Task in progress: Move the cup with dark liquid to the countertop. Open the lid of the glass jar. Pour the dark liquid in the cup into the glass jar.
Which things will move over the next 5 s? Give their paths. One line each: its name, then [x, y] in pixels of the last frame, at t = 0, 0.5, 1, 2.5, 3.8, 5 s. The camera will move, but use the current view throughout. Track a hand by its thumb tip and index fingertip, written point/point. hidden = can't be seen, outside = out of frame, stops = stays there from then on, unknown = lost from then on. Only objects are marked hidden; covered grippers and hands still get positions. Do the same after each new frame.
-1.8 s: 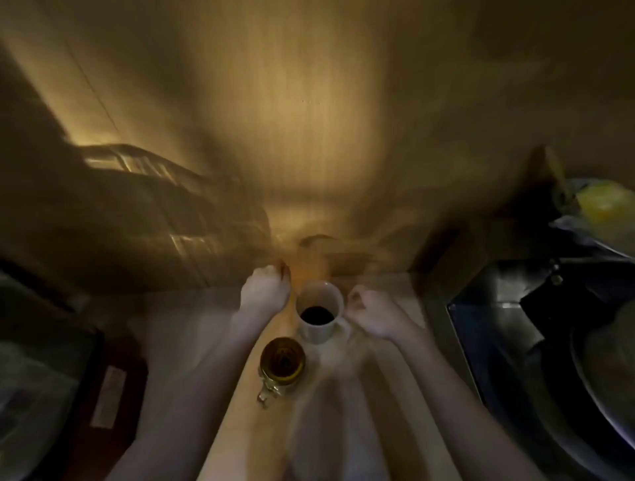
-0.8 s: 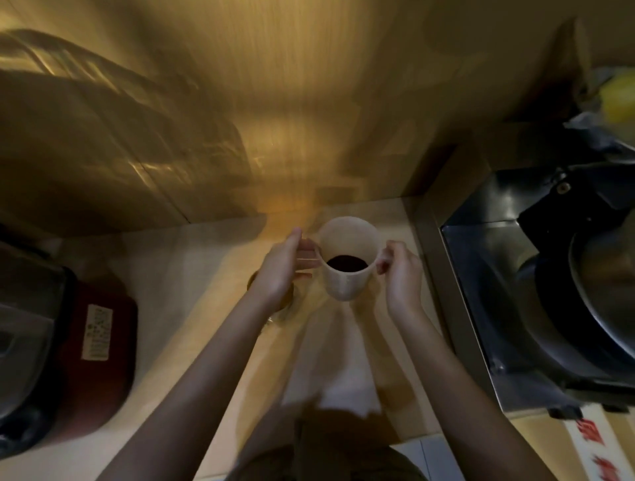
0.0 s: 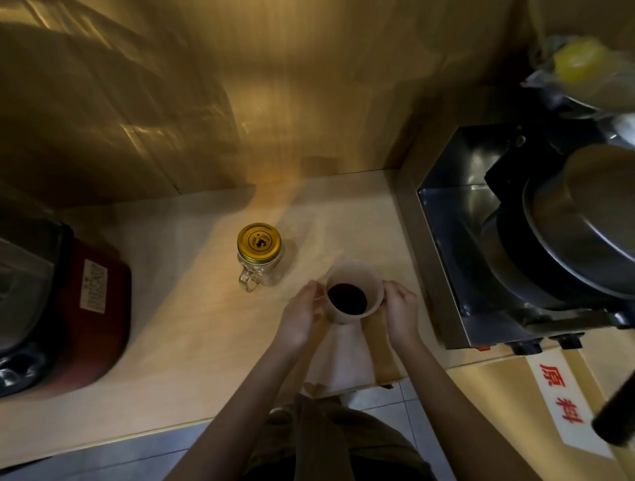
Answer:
translucent plastic measuring cup: [352, 292] [351, 293] [350, 296] [350, 296] [350, 296] [345, 262]
gold metal jar lid: [259, 242] [259, 242] [258, 241] [307, 242] [304, 248] [304, 248]
left hand: [310, 279]/[329, 285] [307, 296]/[315, 293] [271, 274]/[236, 245] [288, 282]/[251, 251] [279, 281]/[245, 257] [261, 255]/[256, 276]
right hand: [383, 288]/[373, 300] [385, 265]/[375, 285] [269, 240]/[276, 219] [307, 262]/[301, 219] [370, 290]/[366, 303] [375, 253]/[375, 282]

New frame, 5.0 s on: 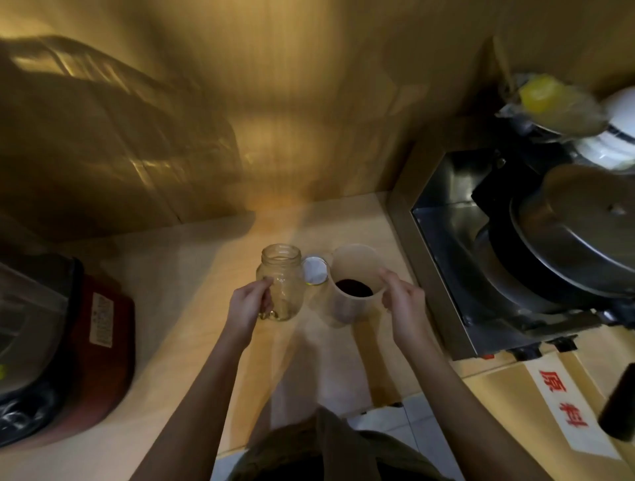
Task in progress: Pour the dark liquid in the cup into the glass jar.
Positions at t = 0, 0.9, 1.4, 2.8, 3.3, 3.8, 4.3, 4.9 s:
translucent plastic measuring cup: [355, 281] [323, 143] [311, 133] [309, 112] [311, 101] [307, 102] [303, 104] [299, 96]
glass jar with handle: [281, 284] [257, 224] [278, 226] [283, 215] stops
left hand: [271, 279]/[268, 300] [230, 169]/[219, 228] [237, 188]/[241, 231] [242, 178]/[257, 217] [242, 172]/[256, 208] [241, 176]/[254, 211] stops
right hand: [382, 270]/[386, 298] [309, 67]/[350, 106] [298, 54]/[332, 101] [286, 45]/[326, 85] [287, 43]/[320, 83] [281, 49]/[319, 84] [276, 53]/[319, 88] [271, 53]/[314, 87]

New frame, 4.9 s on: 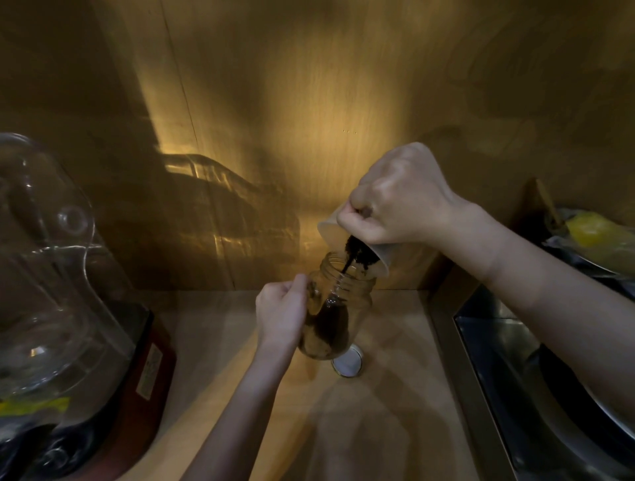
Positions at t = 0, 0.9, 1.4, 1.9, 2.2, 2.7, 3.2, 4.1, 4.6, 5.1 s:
translucent plastic measuring cup: [365, 224] [366, 215] [371, 201] [369, 196] [367, 196] [367, 194] [365, 192] [359, 196] [357, 272] [327, 300]
glass jar with handle: [335, 306] [337, 303] [337, 302] [337, 301] [338, 302] [337, 301] [337, 300] [333, 302] [312, 328] [290, 338]
left hand: [305, 273]/[310, 302] [306, 268]/[314, 295] [308, 269]/[311, 294] [306, 267]/[310, 292] [305, 268]/[309, 295] [305, 267]/[310, 294] [304, 267]/[309, 297] [303, 270]/[309, 294] [277, 310]/[284, 330] [262, 333]/[272, 348]
right hand: [349, 195]/[377, 220] [344, 193]/[373, 216] [339, 195]/[367, 214] [334, 194]/[361, 212] [332, 194]/[362, 214] [333, 184]/[362, 214] [326, 184]/[359, 212] [339, 197]/[364, 219] [373, 241]/[378, 256] [350, 291]/[352, 304]

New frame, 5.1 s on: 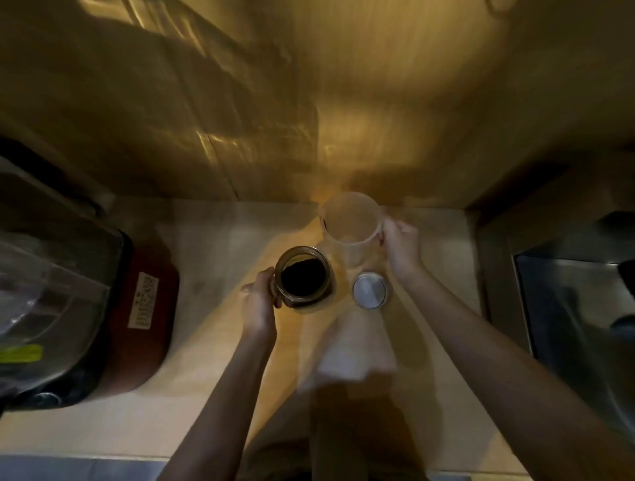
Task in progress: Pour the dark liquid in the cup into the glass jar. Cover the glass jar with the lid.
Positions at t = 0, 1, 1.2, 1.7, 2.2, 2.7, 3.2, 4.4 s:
glass jar with handle: [303, 278] [322, 301] [322, 301] [322, 302] [310, 304] stops
gold metal jar lid: [370, 290] [366, 289] [368, 291] [370, 298] [319, 301] stops
left hand: [268, 269]/[280, 291] [291, 286]/[296, 305] [289, 280]/[297, 307] [322, 332]/[310, 273] [325, 329]/[313, 276] stops
right hand: [383, 217]/[385, 237] [348, 308]/[375, 269] [355, 310]/[377, 273] [366, 325]/[359, 265] [307, 330]/[300, 270] [306, 319]/[320, 278] [296, 308]/[323, 274] [321, 322]/[309, 266]

